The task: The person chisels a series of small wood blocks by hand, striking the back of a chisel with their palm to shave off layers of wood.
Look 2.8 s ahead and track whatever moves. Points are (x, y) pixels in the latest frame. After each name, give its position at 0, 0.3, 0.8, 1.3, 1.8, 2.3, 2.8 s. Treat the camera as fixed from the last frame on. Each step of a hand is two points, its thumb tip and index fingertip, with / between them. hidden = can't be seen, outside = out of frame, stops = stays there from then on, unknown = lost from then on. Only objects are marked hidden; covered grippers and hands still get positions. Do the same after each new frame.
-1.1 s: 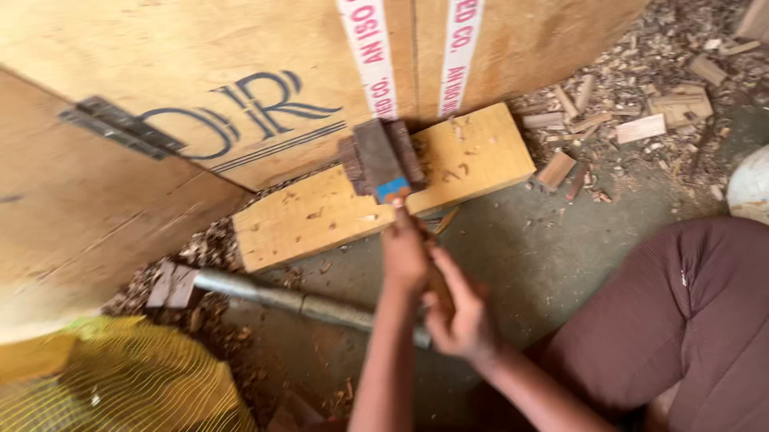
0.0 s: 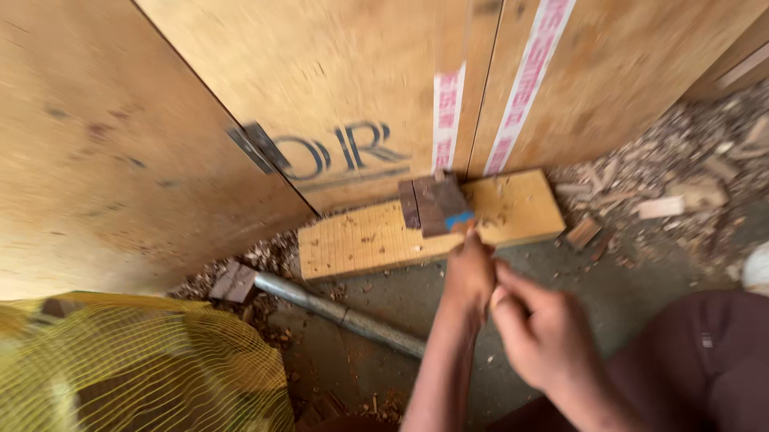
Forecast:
wide chisel with wooden handle and blue collar: (470, 238) (473, 231) (470, 230) (557, 236) (509, 251) (484, 265) (477, 269)
left hand: (474, 229)/(489, 247) (470, 216)/(489, 232) (473, 225)/(485, 246) (530, 252)/(520, 228) (439, 223)/(433, 197) (439, 222)/(432, 202) (443, 225)/(429, 202)
right hand: (500, 290)/(493, 259) (501, 261)/(490, 234) (499, 298)/(502, 260) (510, 305)/(521, 264) (488, 306)/(494, 284) (475, 329)/(480, 308) (475, 336)/(480, 320)

